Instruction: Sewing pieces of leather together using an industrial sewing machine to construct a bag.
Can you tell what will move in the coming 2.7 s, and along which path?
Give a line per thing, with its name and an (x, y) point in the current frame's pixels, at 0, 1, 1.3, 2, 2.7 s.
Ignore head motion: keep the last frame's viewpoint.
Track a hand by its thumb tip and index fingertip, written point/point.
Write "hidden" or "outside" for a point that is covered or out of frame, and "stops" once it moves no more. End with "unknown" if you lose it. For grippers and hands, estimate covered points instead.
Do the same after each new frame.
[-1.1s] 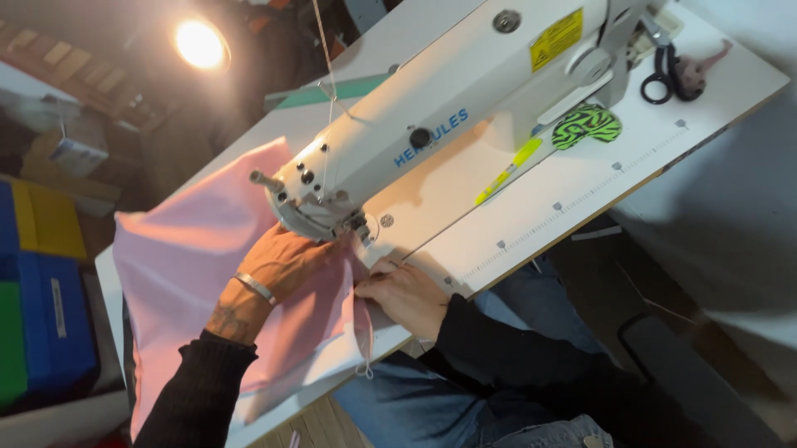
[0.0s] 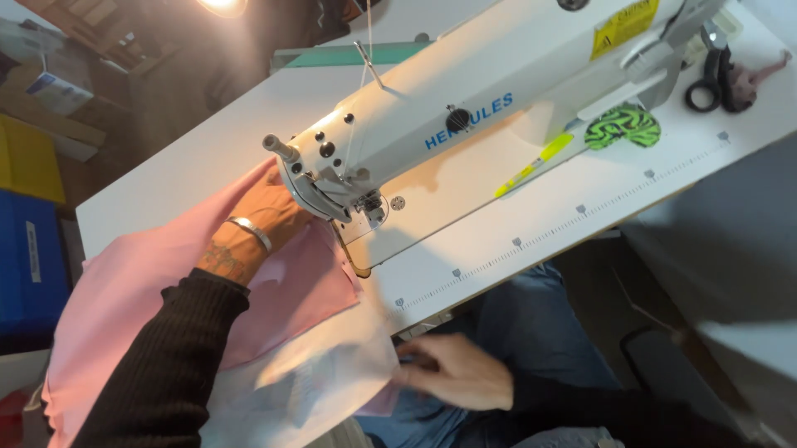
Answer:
pink and white leather bag piece: (249, 311) (263, 287) (265, 272) (257, 285) (230, 333)
left hand: (306, 206)/(325, 196) (320, 162)/(321, 142) (327, 161)/(332, 144) (336, 171)/(349, 155) (366, 337)/(368, 299)
right hand: (397, 390)/(390, 383) (397, 305)/(391, 283) (396, 297)/(394, 274) (382, 313)/(379, 287) (410, 357)/(413, 339)

